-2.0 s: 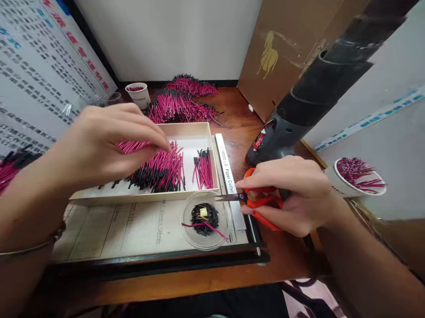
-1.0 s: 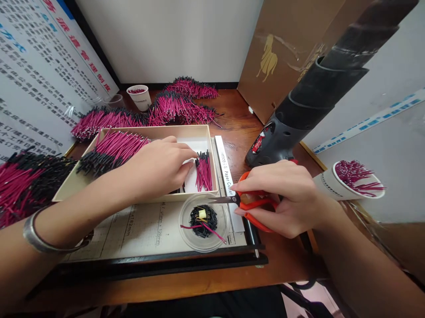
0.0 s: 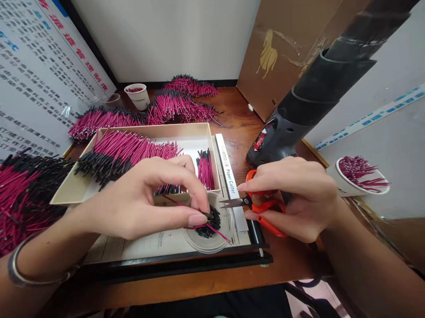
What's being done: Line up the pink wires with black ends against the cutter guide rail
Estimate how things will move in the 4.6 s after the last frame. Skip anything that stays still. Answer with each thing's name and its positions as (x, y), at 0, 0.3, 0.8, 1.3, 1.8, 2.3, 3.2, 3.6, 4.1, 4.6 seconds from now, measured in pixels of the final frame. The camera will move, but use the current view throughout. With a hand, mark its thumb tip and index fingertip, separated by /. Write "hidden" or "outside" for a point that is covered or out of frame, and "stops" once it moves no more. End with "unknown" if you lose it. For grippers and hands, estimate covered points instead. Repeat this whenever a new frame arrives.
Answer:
orange-handled scissors: (254, 202) (251, 205) (249, 209) (247, 210) (244, 213) stops
single pink wire with black end: (183, 205) (199, 214) (202, 216) (203, 215) (199, 213) (192, 208) stops
left hand: (205, 213)/(203, 217) (204, 213)/(206, 220) (206, 220)/(202, 225) (208, 220)/(205, 222) stops
right hand: (245, 205)/(244, 201) (244, 207)/(243, 205) (245, 211)/(241, 210) (243, 211)/(238, 212) (239, 216)/(235, 215) (240, 215)/(239, 212) (241, 211)/(232, 210) (241, 215)/(236, 213) (239, 216)/(234, 213) (241, 216)/(239, 216)

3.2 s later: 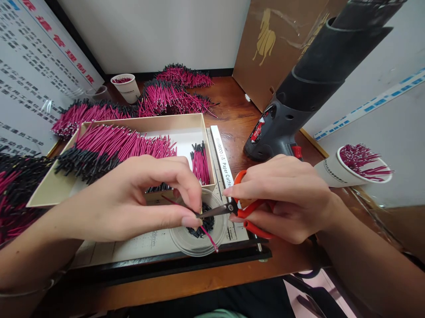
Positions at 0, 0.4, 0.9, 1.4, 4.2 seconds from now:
single pink wire with black end: (181, 206) (181, 206) (181, 206) (181, 207) (164, 203)
left hand: (202, 216)/(197, 219) (202, 218)/(195, 218) (201, 218)/(195, 221) (203, 219)/(196, 222) (196, 169)/(186, 167)
right hand: (237, 206)/(228, 206) (237, 211)/(232, 208) (235, 212)/(229, 209) (237, 212)/(234, 212) unknown

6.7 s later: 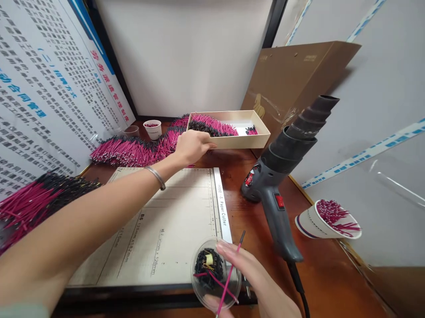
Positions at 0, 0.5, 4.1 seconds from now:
clear plastic cup of black pieces: (207, 243) (214, 214) (169, 124)
left hand: (214, 144)/(208, 147) (212, 147)/(206, 149) (218, 149)/(216, 142)

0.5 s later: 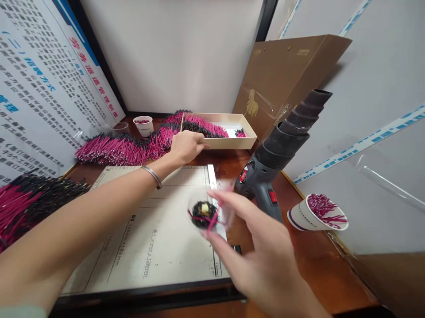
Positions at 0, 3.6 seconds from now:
clear plastic cup of black pieces: (207, 213) (161, 120)
left hand: (206, 144)/(200, 146) (212, 146)/(210, 139)
right hand: (209, 222)/(210, 194) (151, 107)/(156, 108)

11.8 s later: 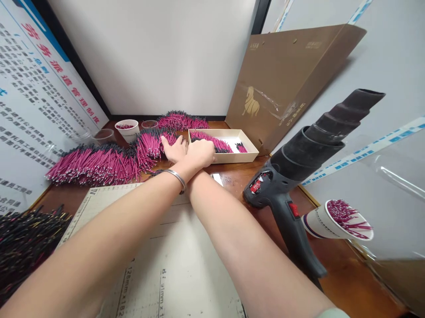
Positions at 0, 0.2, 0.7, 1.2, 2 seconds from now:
left hand: (215, 160)/(209, 154) (214, 161)/(209, 155) (213, 163)/(209, 151) (209, 161)/(203, 158) (194, 148)/(197, 149)
right hand: (162, 139)/(177, 136) (160, 135)/(181, 135) (159, 131)/(179, 125) (166, 193)/(167, 169) (314, 283)/(304, 248)

